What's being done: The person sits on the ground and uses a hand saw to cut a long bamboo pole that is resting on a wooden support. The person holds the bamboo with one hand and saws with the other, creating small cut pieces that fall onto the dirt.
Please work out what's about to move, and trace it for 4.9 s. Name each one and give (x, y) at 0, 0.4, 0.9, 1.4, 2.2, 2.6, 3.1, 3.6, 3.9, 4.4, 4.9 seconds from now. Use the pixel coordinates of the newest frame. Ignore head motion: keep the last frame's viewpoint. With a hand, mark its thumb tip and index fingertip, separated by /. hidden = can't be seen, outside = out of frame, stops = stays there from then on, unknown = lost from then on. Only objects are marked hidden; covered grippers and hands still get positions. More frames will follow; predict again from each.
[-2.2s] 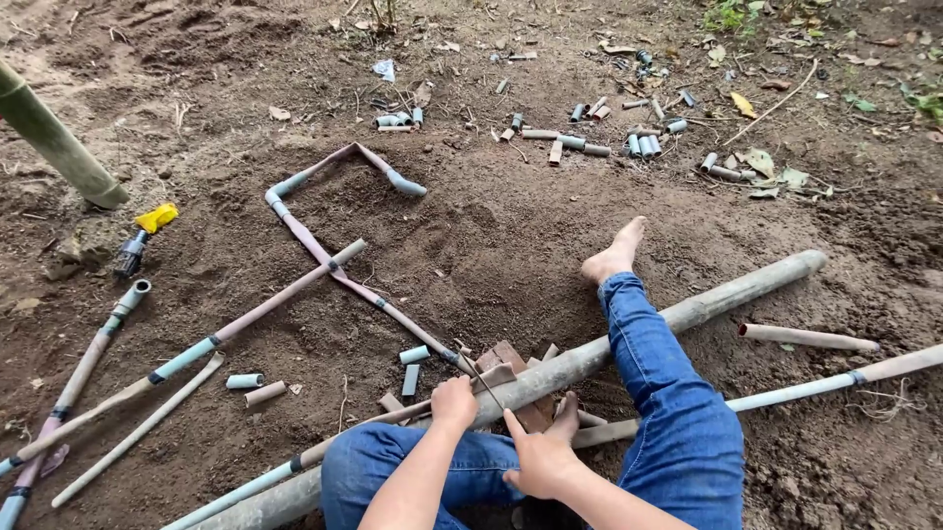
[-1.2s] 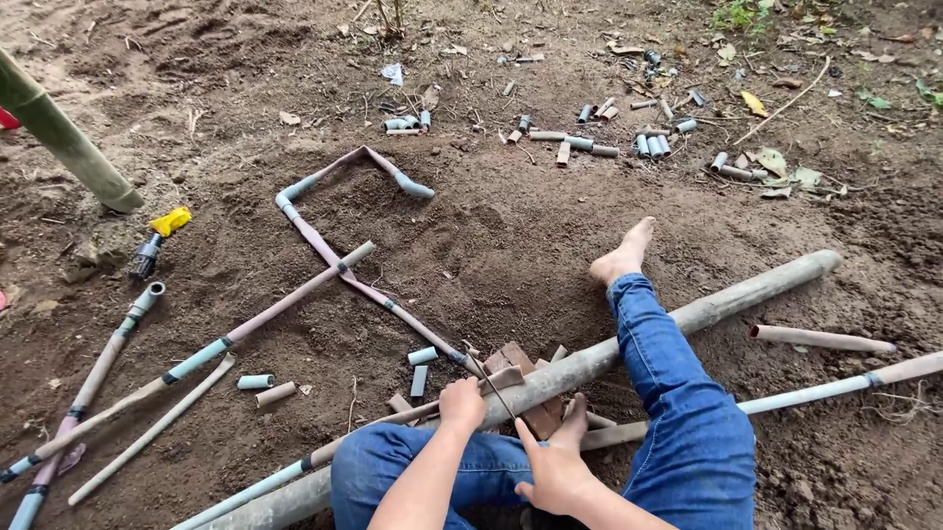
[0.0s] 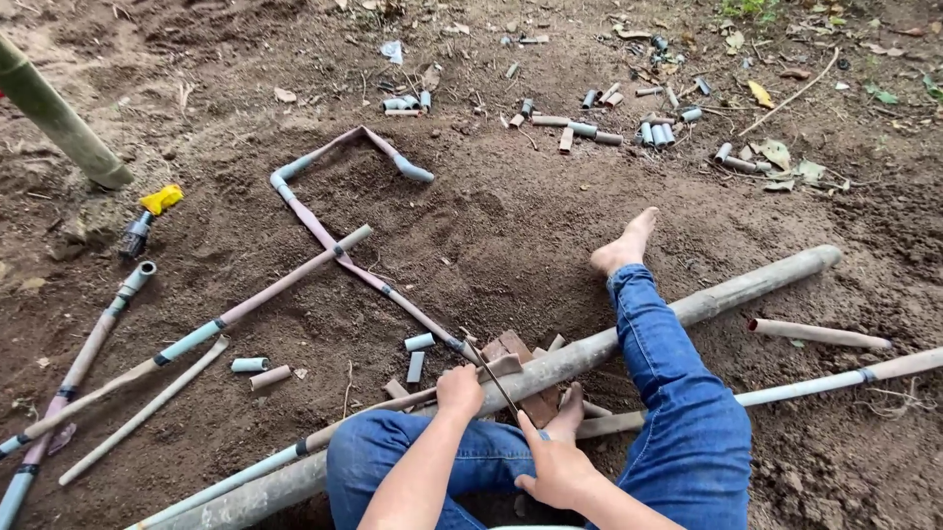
hand saw with thin blade: (505, 395) (499, 383) (499, 383) (504, 386) (500, 376) (510, 393) (512, 400) (508, 391) (513, 392) (508, 399) (511, 401)

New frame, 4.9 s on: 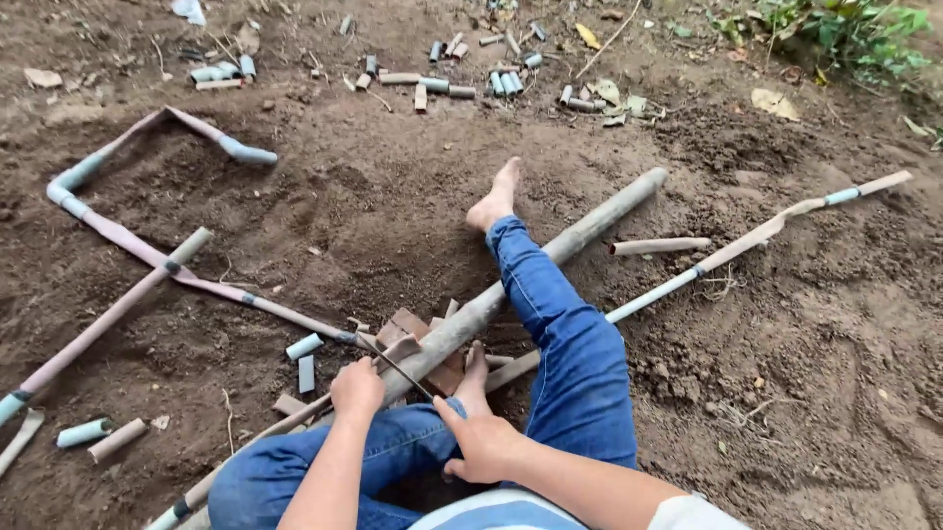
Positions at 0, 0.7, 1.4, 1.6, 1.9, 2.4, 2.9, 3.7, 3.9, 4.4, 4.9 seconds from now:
hand saw with thin blade: (415, 383) (416, 381) (411, 374) (401, 367) (411, 379) (409, 384) (401, 368) (421, 375) (435, 359) (441, 346) (432, 340)
long thin pole, brown and pale blue: (183, 508) (182, 506) (177, 505) (177, 505) (180, 503) (180, 504) (179, 503) (187, 501) (180, 485) (194, 489) (197, 490)
left hand: (372, 368)/(371, 372) (373, 367)/(370, 371) (372, 366)/(368, 372) (372, 367)/(369, 371) (373, 366)/(370, 370) (374, 367)/(371, 371) (374, 368)/(371, 372) (343, 386)/(333, 391) (342, 360)/(333, 368) (382, 361)/(365, 370) (380, 362)/(367, 369)
right hand: (522, 157)/(518, 174) (515, 159)/(511, 173) (516, 164)/(514, 179) (517, 164)/(515, 178) (508, 161)/(508, 177) (509, 163)/(508, 177) (513, 166)/(513, 179) (514, 157)/(514, 173) (516, 156)/(514, 172) (480, 402)/(472, 362) (476, 392)/(466, 351)

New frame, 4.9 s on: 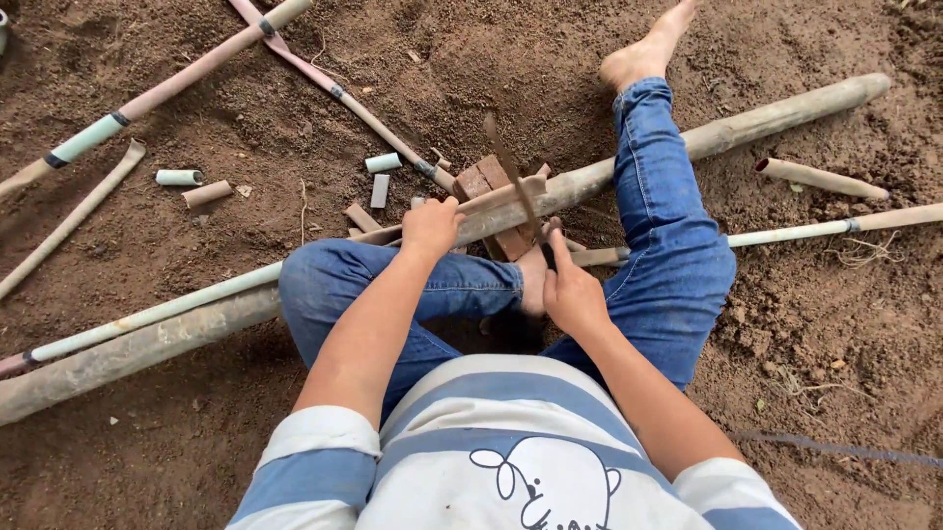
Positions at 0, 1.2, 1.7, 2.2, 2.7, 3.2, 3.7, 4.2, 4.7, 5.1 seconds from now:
hand saw with thin blade: (528, 206) (510, 210) (503, 213) (504, 230) (503, 230) (489, 208) (485, 204) (483, 221) (486, 217) (489, 225)
left hand: (461, 212)/(446, 215) (463, 214)/(451, 217) (471, 219)/(460, 218) (481, 219)/(476, 211) (475, 213)/(469, 208) (475, 212)/(466, 208) (468, 212)/(463, 208) stops
right hand: (556, 273)/(560, 229) (535, 274)/(531, 235) (534, 277)/(528, 239) (532, 306)/(531, 275) (527, 299)/(524, 253) (511, 277)/(510, 225) (503, 269)/(504, 220) (495, 295)/(498, 235) (504, 292)/(510, 234) (503, 306)/(512, 242)

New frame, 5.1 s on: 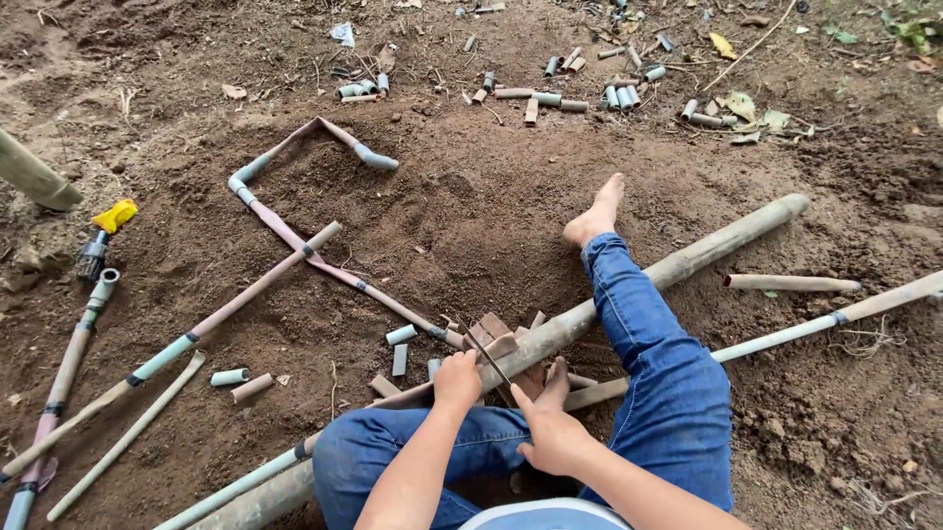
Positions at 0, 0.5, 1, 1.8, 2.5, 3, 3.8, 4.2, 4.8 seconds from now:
hand saw with thin blade: (498, 370) (492, 367) (482, 358) (497, 374) (496, 367) (502, 374) (493, 363) (503, 380) (502, 381)
right hand: (525, 447)/(521, 382) (513, 443)/(511, 380) (506, 429)/(503, 371) (525, 453)/(520, 385) (519, 439)/(516, 377) (531, 455)/(524, 388) (517, 431)/(514, 372) (530, 465)/(522, 399) (527, 467)/(520, 398)

